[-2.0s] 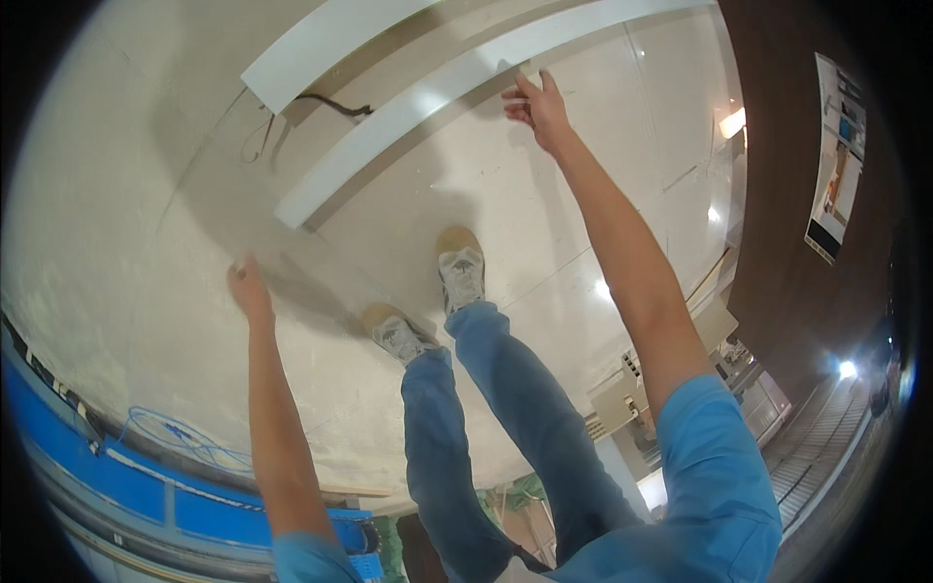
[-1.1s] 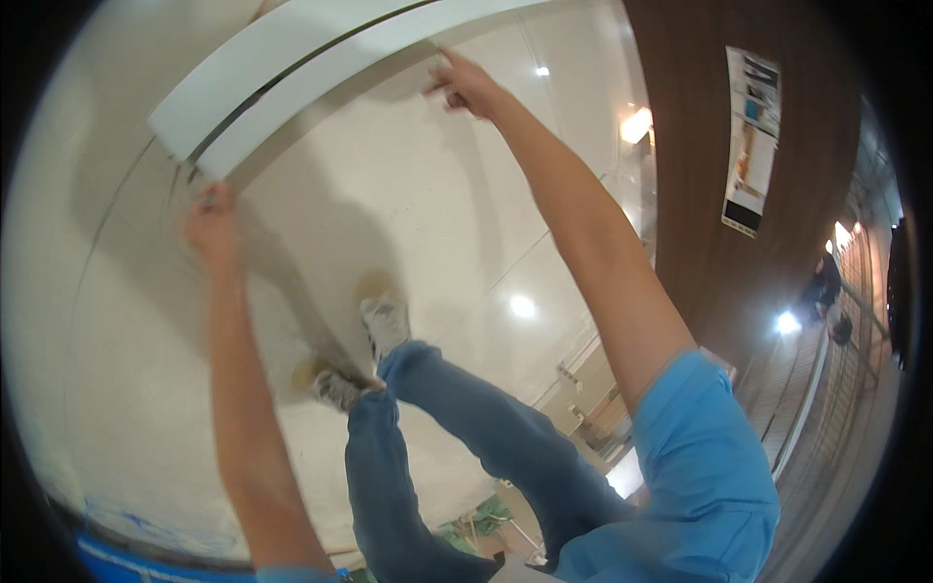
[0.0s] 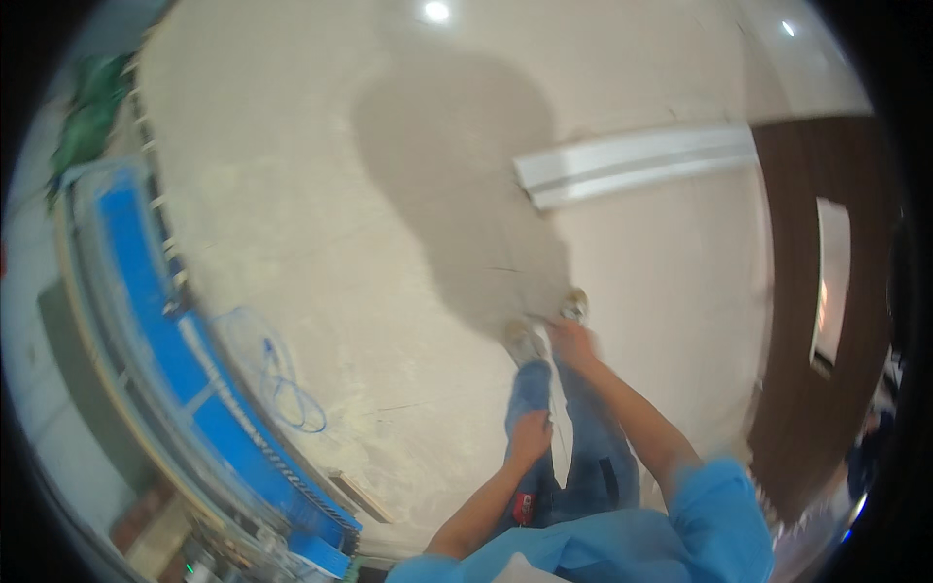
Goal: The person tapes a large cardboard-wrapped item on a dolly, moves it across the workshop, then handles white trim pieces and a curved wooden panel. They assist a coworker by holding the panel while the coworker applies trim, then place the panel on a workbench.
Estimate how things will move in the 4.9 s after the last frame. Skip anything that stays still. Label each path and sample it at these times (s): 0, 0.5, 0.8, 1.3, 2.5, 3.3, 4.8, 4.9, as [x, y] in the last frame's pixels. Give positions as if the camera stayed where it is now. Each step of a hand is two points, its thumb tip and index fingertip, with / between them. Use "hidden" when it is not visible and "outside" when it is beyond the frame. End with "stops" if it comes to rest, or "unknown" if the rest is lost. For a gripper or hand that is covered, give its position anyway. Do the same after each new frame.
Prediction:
left hand: [548, 424]/[546, 413] [396, 439]/[398, 442] [405, 402]/[410, 400] [144, 184]/[161, 182] [106, 61]/[112, 61] unknown
right hand: [550, 339]/[553, 339] [643, 417]/[645, 397] [531, 117]/[538, 126] [361, 57]/[378, 56] outside [128, 75]/[132, 73] outside outside

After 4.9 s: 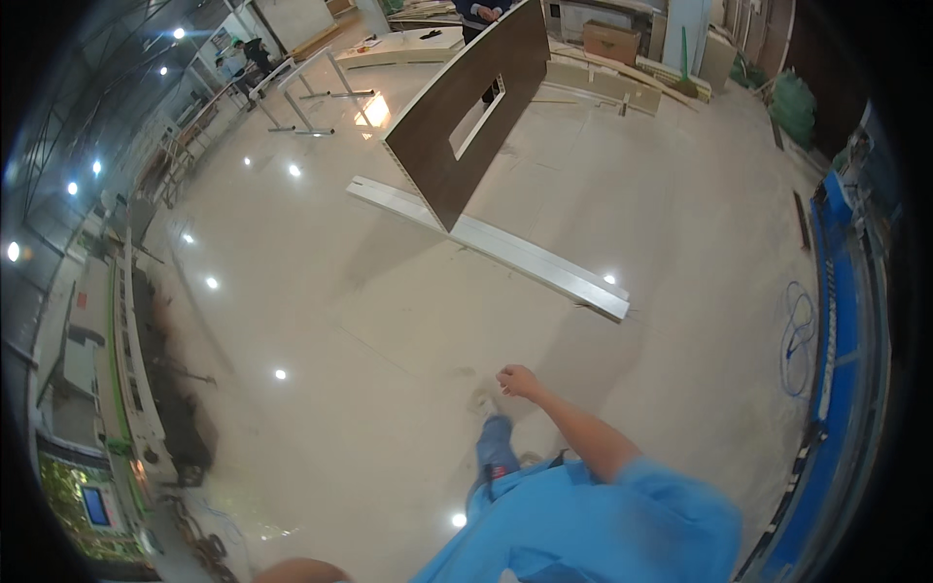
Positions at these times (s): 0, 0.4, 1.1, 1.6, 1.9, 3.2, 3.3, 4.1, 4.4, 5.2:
brown wooden door panel with window cutout: [488, 77] [488, 77] [488, 77] [478, 97] [477, 104] [488, 94] [490, 91] [505, 78] stops
left hand: outside [435, 346]/[433, 345] [387, 265]/[386, 273] [324, 223]/[325, 228] [323, 221]/[326, 225] [380, 128]/[380, 131] [387, 118]/[387, 121] [407, 94]/[407, 99] [419, 88]/[418, 93] [429, 86]/[427, 90]
right hand: [501, 377]/[503, 381] [591, 334]/[591, 340] [469, 186]/[474, 191] [431, 107]/[452, 97] [439, 120]/[456, 109] [452, 77]/[463, 77] [456, 74]/[467, 75] [496, 56]/[504, 62] [496, 56]/[503, 64] [486, 78]/[484, 89]

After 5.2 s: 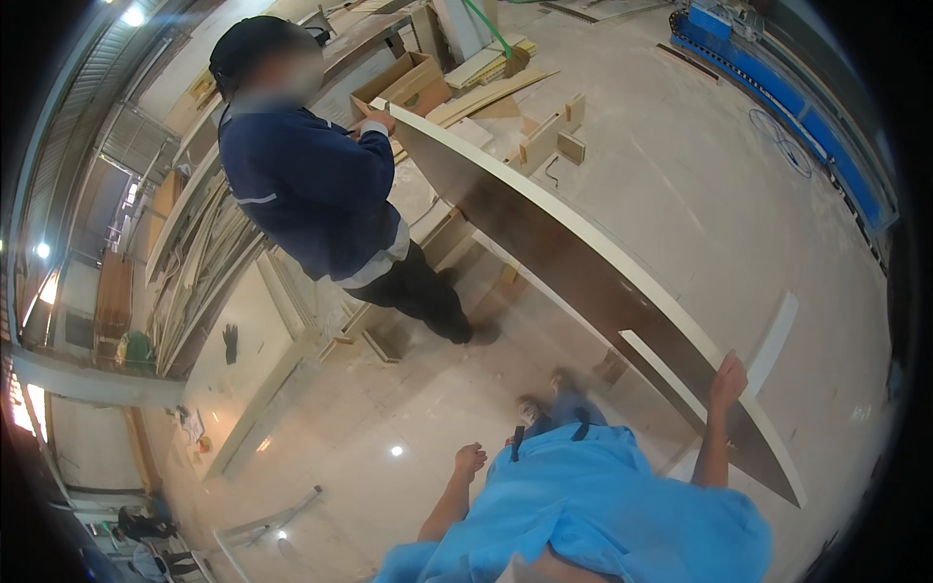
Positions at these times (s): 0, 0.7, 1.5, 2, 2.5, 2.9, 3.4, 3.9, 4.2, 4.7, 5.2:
brown wooden door panel with window cutout: [590, 291] [596, 289] [592, 290] [593, 289] [593, 292] [593, 292] [595, 294] [593, 296] [593, 296] [599, 299] [609, 303]
left hand: [479, 442]/[482, 445] [474, 423]/[478, 425] [471, 433]/[477, 437] [475, 430]/[480, 434] [474, 430]/[480, 434] [470, 433]/[477, 438] [471, 430]/[478, 436] [473, 431]/[480, 436] [473, 426]/[479, 432] [471, 432]/[478, 439] [471, 424]/[479, 430]
right hand: [730, 352]/[728, 362] [730, 351]/[729, 357] [729, 351]/[728, 359] [730, 350]/[728, 359] [728, 350]/[727, 358] [728, 349]/[727, 356] [729, 350]/[728, 356] [826, 363]/[829, 358] [799, 352]/[804, 343] [758, 367]/[751, 372] [755, 366]/[747, 374]

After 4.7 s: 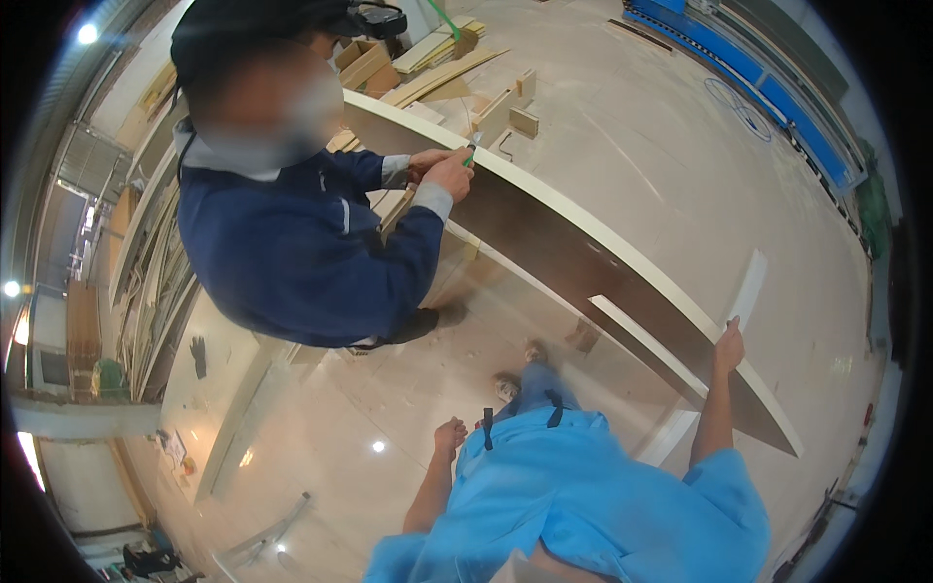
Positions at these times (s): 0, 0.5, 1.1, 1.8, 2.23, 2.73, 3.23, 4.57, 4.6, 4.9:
brown wooden door panel with window cutout: [569, 267] [578, 270] [574, 267] [579, 271] [584, 280] stops
left hand: [455, 414]/[463, 421] [454, 406]/[463, 411] [452, 411]/[462, 417] [454, 413]/[460, 419] [483, 411]/[488, 418] [510, 430]/[517, 435] [508, 441]/[515, 447] [518, 439]/[525, 444] stops
right hand: [737, 319]/[729, 325] [733, 319]/[725, 327] [733, 318]/[724, 327] [732, 319]/[721, 328] [721, 320]/[715, 328] [717, 314]/[718, 315] [721, 313]/[713, 328] stops

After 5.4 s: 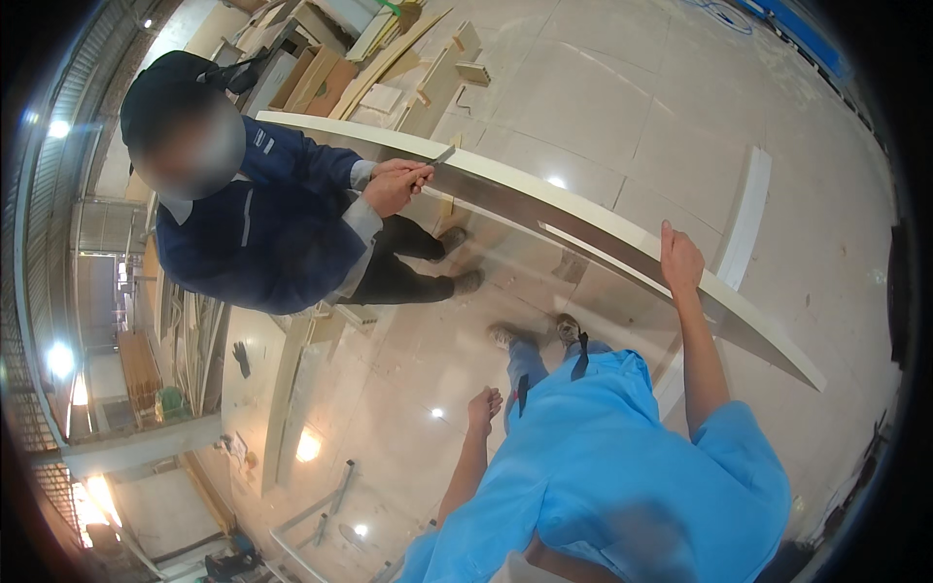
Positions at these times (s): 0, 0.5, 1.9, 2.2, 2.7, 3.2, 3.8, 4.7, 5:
brown wooden door panel with window cutout: [528, 211] [527, 213] [536, 215] [535, 215] [533, 215] [531, 215] [515, 206] [505, 203] [506, 203]
left hand: [486, 386]/[498, 391] [489, 384]/[501, 390] [498, 382]/[509, 386] [499, 383]/[509, 387] [498, 381]/[509, 385] [500, 378]/[511, 384] [482, 357]/[491, 362] [442, 361]/[446, 367] [428, 329]/[433, 335]
right hand: [667, 224]/[669, 244] [664, 226]/[666, 245] [666, 232]/[666, 250] [666, 231]/[667, 250] [666, 231]/[668, 249] [665, 233]/[669, 253] [670, 226]/[673, 244] [651, 208]/[658, 226] [659, 195]/[660, 213]

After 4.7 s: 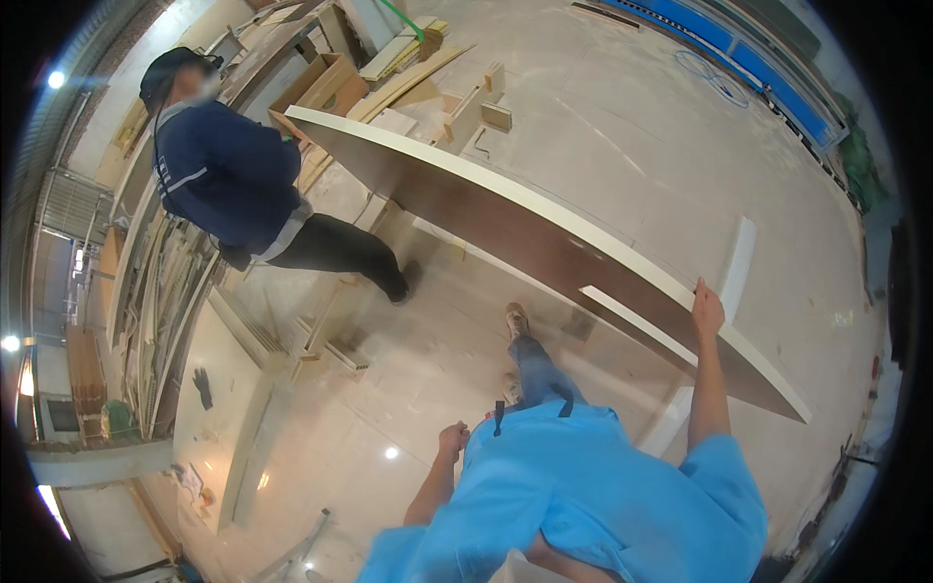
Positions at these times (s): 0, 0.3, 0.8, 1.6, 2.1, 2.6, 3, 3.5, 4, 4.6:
brown wooden door panel with window cutout: [554, 259] [547, 258] [508, 206] [469, 210] [477, 219] stops
left hand: [464, 420]/[468, 427] [450, 386]/[455, 393] [423, 295]/[431, 298] [399, 315]/[407, 317] [386, 332]/[392, 336] [383, 336]/[391, 341] [381, 329]/[387, 335] stops
right hand: [701, 280]/[698, 294] [702, 267]/[697, 282] [523, 166]/[525, 173] [500, 174]/[514, 189] [511, 167]/[527, 187] stops

